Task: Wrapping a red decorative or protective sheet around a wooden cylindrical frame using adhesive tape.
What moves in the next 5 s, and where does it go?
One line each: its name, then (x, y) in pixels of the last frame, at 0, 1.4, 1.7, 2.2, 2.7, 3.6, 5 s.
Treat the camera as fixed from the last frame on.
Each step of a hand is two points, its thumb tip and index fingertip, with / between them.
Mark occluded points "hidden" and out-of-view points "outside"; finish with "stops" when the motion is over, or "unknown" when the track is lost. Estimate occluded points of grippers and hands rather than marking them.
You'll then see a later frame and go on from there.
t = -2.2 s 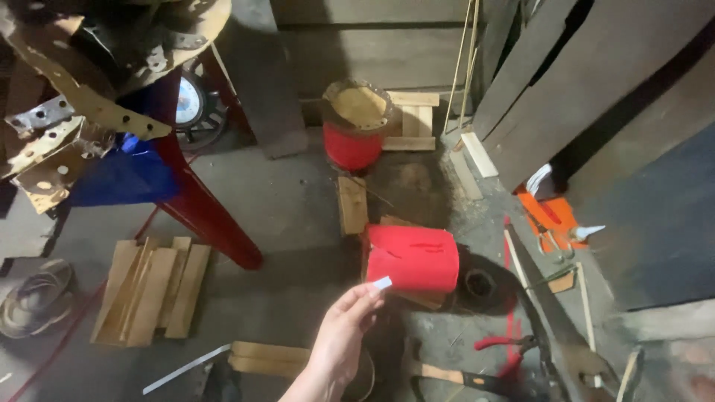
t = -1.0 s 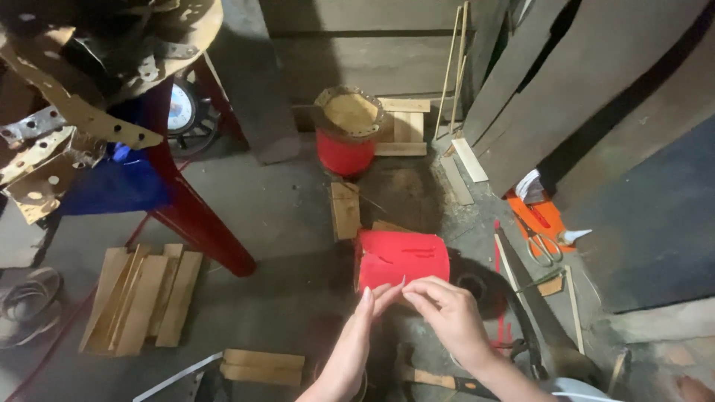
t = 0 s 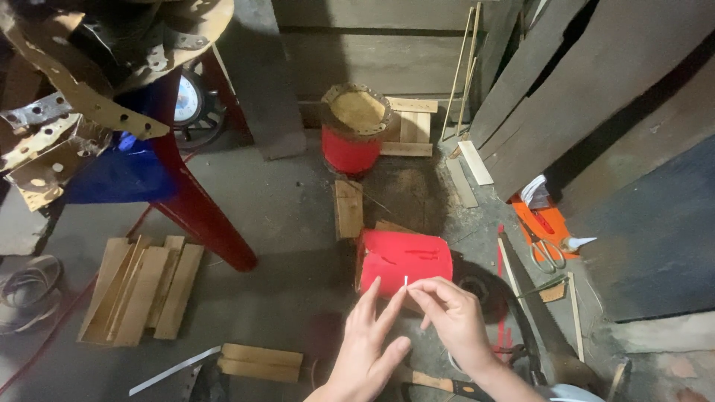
left hand: (406, 339)/(403, 290) (395, 329)/(409, 294) (399, 335)/(409, 295) (402, 338)/(409, 295) (401, 337)/(407, 294) (404, 339)/(412, 297) (417, 351)/(411, 295)

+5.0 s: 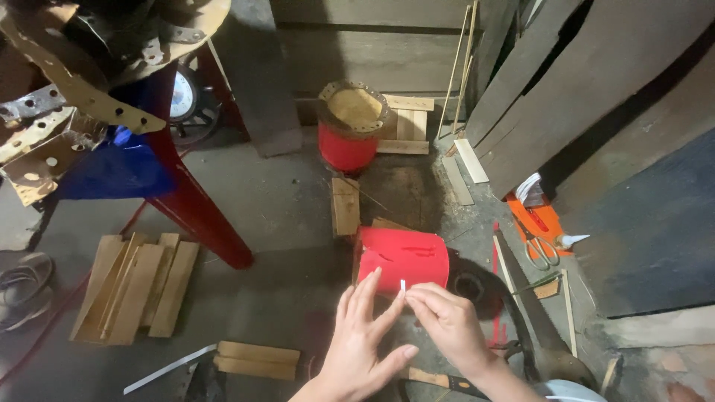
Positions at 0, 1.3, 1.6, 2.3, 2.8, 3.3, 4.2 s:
small piece of white adhesive tape: (402, 287) (403, 296) (400, 300) (397, 305) (393, 309) stops
left hand: (413, 348)/(407, 292) (397, 319)/(403, 304) (394, 319)/(401, 308) (391, 316)/(395, 316) (389, 310)/(393, 310) (389, 310)/(393, 310) (389, 317)/(394, 315)
right hand: (410, 302)/(403, 295) (405, 308)/(400, 310) (402, 311)/(399, 321) (400, 313)/(399, 325) (398, 315)/(393, 311) (397, 315)/(392, 309) (396, 316)/(393, 317)

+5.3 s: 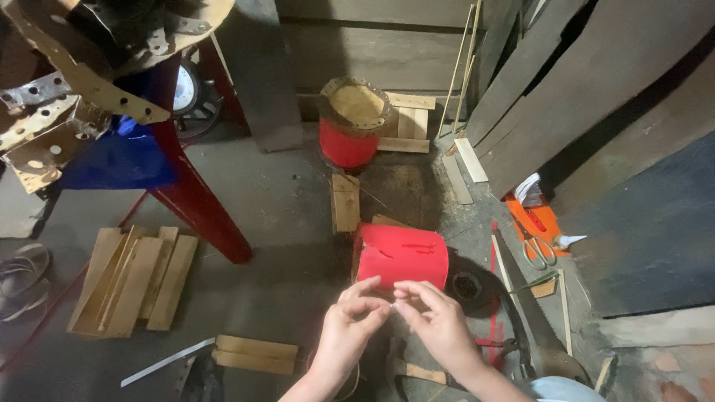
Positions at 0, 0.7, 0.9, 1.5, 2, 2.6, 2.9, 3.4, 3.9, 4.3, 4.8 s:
small piece of white adhesive tape: (393, 306) (394, 308) (396, 308) (401, 294) (403, 297) (395, 309) stops
left hand: (389, 309)/(393, 308) (388, 311)/(390, 315) (393, 309)/(389, 312) (385, 307)/(396, 294) (389, 321)/(406, 295) (396, 317)/(406, 317) (399, 316)/(412, 318) (394, 312)/(408, 306) stops
right hand: (398, 306)/(394, 292) (395, 312)/(395, 319) (398, 310)/(403, 319) (404, 299)/(407, 309) (404, 301)/(407, 313) (397, 305)/(418, 317) (395, 307)/(423, 318) (398, 308)/(398, 306) stops

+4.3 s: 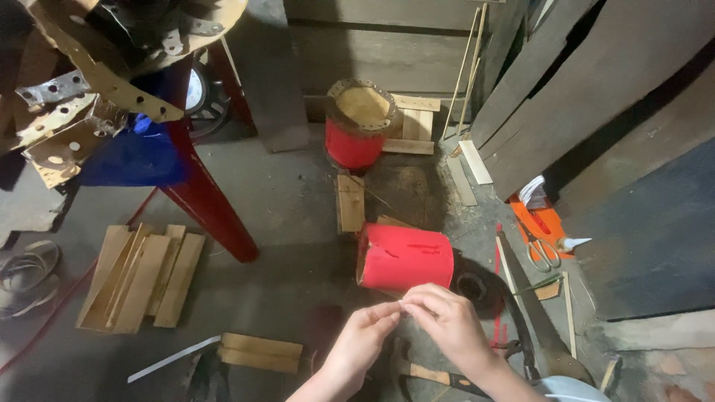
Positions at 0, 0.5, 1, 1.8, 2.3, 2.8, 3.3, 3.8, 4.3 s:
small piece of white adhesive tape: (401, 304) (401, 304) (402, 305) (403, 301) (407, 303) (408, 301) (383, 284) (409, 290) (416, 289)
left hand: (398, 315)/(416, 305) (398, 315)/(415, 305) (396, 318)/(413, 305) (392, 319)/(410, 318) (391, 319)/(412, 307) (395, 307)/(408, 303) (367, 287)/(387, 286) (384, 299)/(409, 291) (417, 340)/(417, 291)
right hand: (407, 307)/(405, 306) (406, 307)/(404, 306) (406, 307)/(405, 308) (408, 307)/(407, 312) (411, 305)/(409, 313) (413, 302)/(410, 306) (421, 322)/(419, 328) (416, 297)/(406, 290) (418, 292)/(415, 297)

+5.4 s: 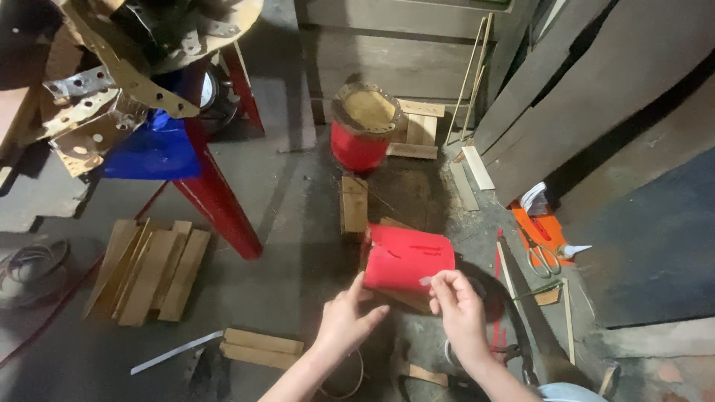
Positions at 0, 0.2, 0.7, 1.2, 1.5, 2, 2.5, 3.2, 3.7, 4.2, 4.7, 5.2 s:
small piece of white adhesive tape: (426, 280) (415, 280) (391, 268) (378, 253) (378, 251) (382, 252) (382, 254) (379, 254) hidden hidden hidden hidden
left hand: (387, 310)/(372, 273) (369, 294)/(355, 268) (360, 267)/(354, 258) (367, 250)/(370, 242) (368, 250)/(372, 243) (379, 250)/(379, 244) (379, 250)/(374, 242) stops
right hand: (433, 281)/(429, 290) (423, 282)/(415, 283) (398, 270)/(394, 264) (382, 257)/(384, 253) (382, 255)/(382, 251) (385, 256)/(387, 254) (388, 257)/(386, 256) (385, 254)/(410, 244) (386, 263)/(387, 248) (384, 260)/(388, 249) (382, 258)/(384, 250) (391, 263)/(389, 257)

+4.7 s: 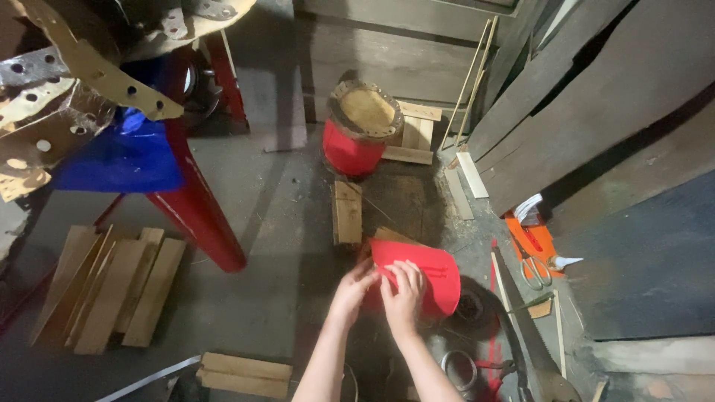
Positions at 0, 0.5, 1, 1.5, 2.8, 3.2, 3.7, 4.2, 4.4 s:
left hand: (379, 273)/(374, 257) (380, 270)/(374, 257) (380, 274)/(376, 259) (374, 268)/(379, 260) (380, 270)/(367, 252) (378, 271)/(366, 252) (371, 271)/(368, 253) (377, 268)/(376, 264) (369, 259)/(369, 275)
right hand: (385, 277)/(387, 268) (397, 284)/(394, 277) (393, 293)/(385, 276) (392, 292)/(385, 274) (390, 276)/(389, 266) (390, 279)/(383, 271) (396, 287)/(383, 273) (394, 298)/(389, 279) (380, 297)/(389, 273)

